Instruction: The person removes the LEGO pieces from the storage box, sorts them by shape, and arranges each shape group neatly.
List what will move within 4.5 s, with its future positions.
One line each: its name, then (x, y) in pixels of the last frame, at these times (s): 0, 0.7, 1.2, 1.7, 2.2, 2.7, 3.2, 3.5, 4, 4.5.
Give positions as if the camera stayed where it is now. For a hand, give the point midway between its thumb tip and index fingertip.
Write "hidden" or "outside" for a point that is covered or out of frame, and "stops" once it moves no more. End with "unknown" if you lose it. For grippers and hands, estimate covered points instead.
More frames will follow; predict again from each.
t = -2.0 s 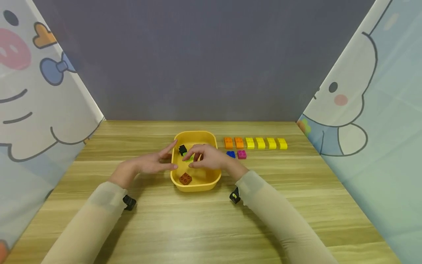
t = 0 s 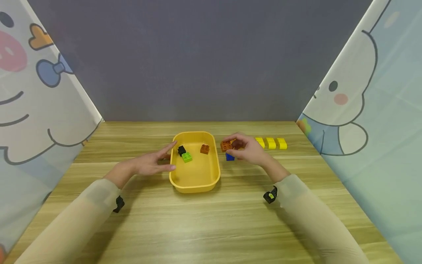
brown square LEGO brick: (226, 147) (255, 153) stops
right hand: (224, 148) (257, 154) (258, 157) (254, 156) (254, 156) (255, 151) (218, 152) (195, 152) (185, 156) (185, 160)

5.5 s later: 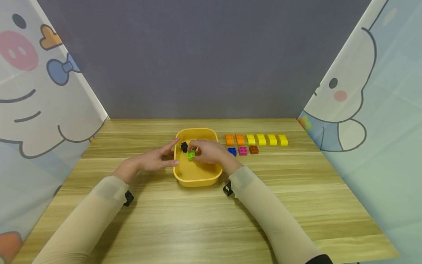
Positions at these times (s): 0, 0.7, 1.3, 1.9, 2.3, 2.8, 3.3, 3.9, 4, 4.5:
lime green LEGO brick: (191, 155) (190, 150) (211, 143) (261, 147) (268, 150) stops
right hand: (188, 157) (187, 152) (210, 145) (261, 148) (270, 151) (267, 152) (267, 151) (266, 151) (267, 151) (267, 147)

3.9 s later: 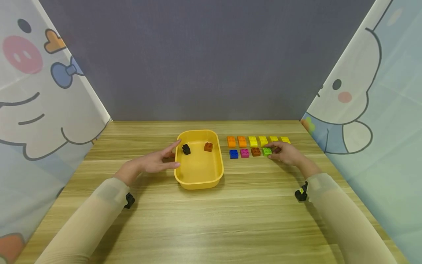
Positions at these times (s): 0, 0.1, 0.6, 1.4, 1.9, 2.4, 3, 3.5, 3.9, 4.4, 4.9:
black LEGO brick: (186, 150) (186, 150) (186, 150) (186, 150) (186, 150) (186, 151) (191, 154) (194, 155) (192, 155) (191, 151) (193, 141)
right hand: (268, 153) (269, 153) (269, 149) (209, 146) (186, 145) (185, 152) (187, 159) (191, 160) (189, 158) (189, 153) (191, 143)

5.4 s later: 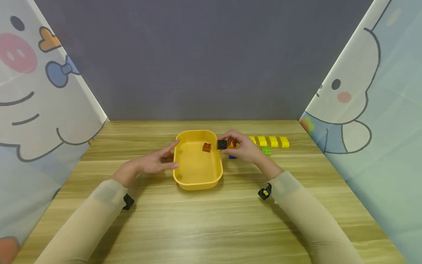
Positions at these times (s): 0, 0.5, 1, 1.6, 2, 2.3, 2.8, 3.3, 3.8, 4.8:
black LEGO brick: (222, 144) (239, 150) (260, 149) (277, 146) (280, 147) (281, 148) (277, 152) stops
right hand: (219, 147) (237, 153) (259, 152) (277, 148) (282, 149) (283, 150) (279, 153) (280, 153) (270, 147) (202, 146)

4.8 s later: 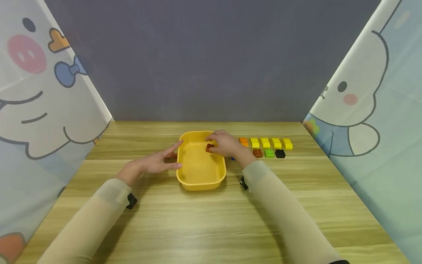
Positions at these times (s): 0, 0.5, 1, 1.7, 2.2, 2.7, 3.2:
brown square LEGO brick: (210, 148) (210, 150) (208, 149) (216, 144) (233, 146) (265, 147) (292, 149)
right hand: (205, 146) (205, 154) (205, 149) (213, 147) (232, 148) (267, 149) (294, 149)

